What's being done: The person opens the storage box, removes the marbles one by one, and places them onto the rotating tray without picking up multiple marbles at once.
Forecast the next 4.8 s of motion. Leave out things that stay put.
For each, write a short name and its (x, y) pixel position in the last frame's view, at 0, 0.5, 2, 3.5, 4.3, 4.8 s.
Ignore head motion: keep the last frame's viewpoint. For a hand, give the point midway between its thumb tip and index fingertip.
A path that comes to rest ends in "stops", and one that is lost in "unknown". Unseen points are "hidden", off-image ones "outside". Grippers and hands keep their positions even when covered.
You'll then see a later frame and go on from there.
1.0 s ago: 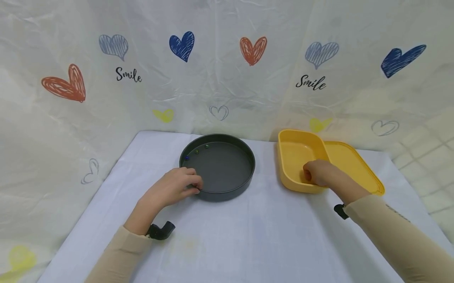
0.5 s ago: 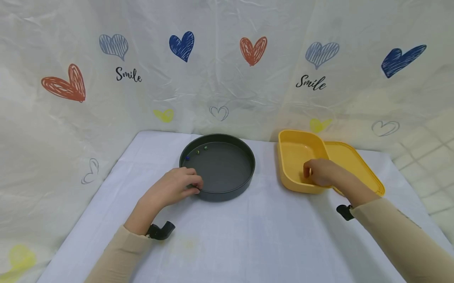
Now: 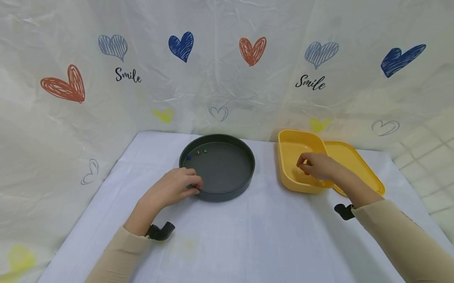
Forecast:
green glass marble: hidden hidden (259, 160) (226, 168) hidden hidden
right hand: (306, 168) (296, 168) (265, 155) (231, 163) (220, 172) (220, 180)

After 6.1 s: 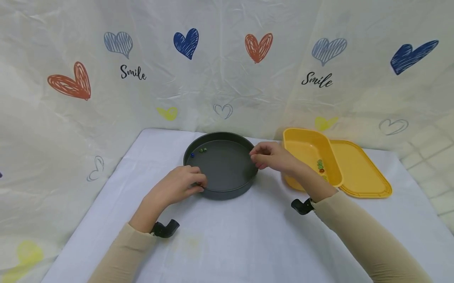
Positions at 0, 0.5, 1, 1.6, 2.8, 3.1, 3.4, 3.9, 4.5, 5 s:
right hand: (257, 158) (293, 155) (316, 165) (316, 174) (320, 173) (320, 173) (316, 170) (307, 164) (299, 155) (289, 151)

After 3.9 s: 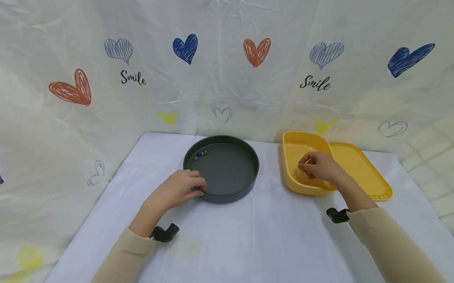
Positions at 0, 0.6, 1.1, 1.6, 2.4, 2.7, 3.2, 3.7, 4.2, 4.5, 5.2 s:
yellow glass marble: hidden hidden hidden (265, 160) (243, 162) (238, 165) hidden hidden hidden (203, 149) (203, 149)
right hand: (306, 167) (298, 158) (288, 154) (270, 153) (248, 157) (242, 158) (232, 168) (230, 176) (231, 179) (230, 178) (245, 170)

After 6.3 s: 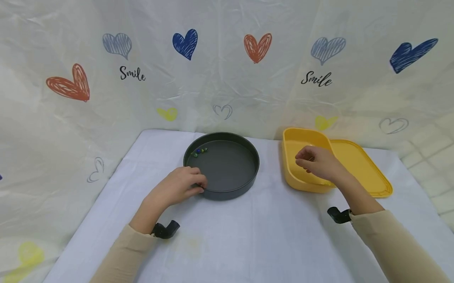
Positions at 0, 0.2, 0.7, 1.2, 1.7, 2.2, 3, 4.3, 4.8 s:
red glass marble: hidden hidden hidden hidden hidden hidden hidden (271, 159) (260, 160)
right hand: (303, 162) (310, 164) (321, 169) (322, 171) (321, 172) (319, 171) (304, 162) (279, 156) (267, 157)

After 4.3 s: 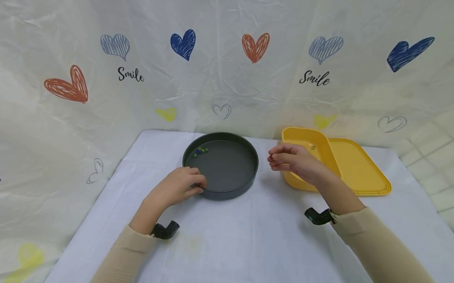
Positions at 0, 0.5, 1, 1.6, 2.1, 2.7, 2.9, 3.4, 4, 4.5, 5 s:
red glass marble: (270, 159) (259, 160) (246, 160) (230, 165) (220, 158) (207, 151) (203, 148) stops
right hand: (277, 156) (266, 157) (252, 157) (237, 163) (231, 173) (230, 181) (230, 181) (234, 173) (266, 157) (294, 156) (315, 160)

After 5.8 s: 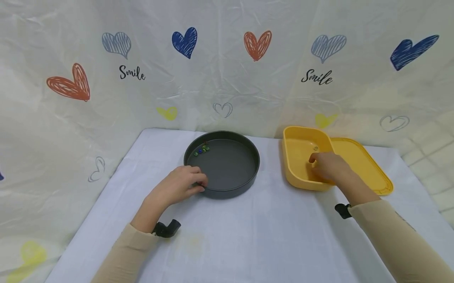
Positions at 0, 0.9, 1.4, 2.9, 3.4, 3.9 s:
green glass marble: hidden hidden hidden hidden (265, 153) (252, 153)
right hand: (319, 166) (319, 169) (317, 167) (283, 152) (272, 149) (258, 150)

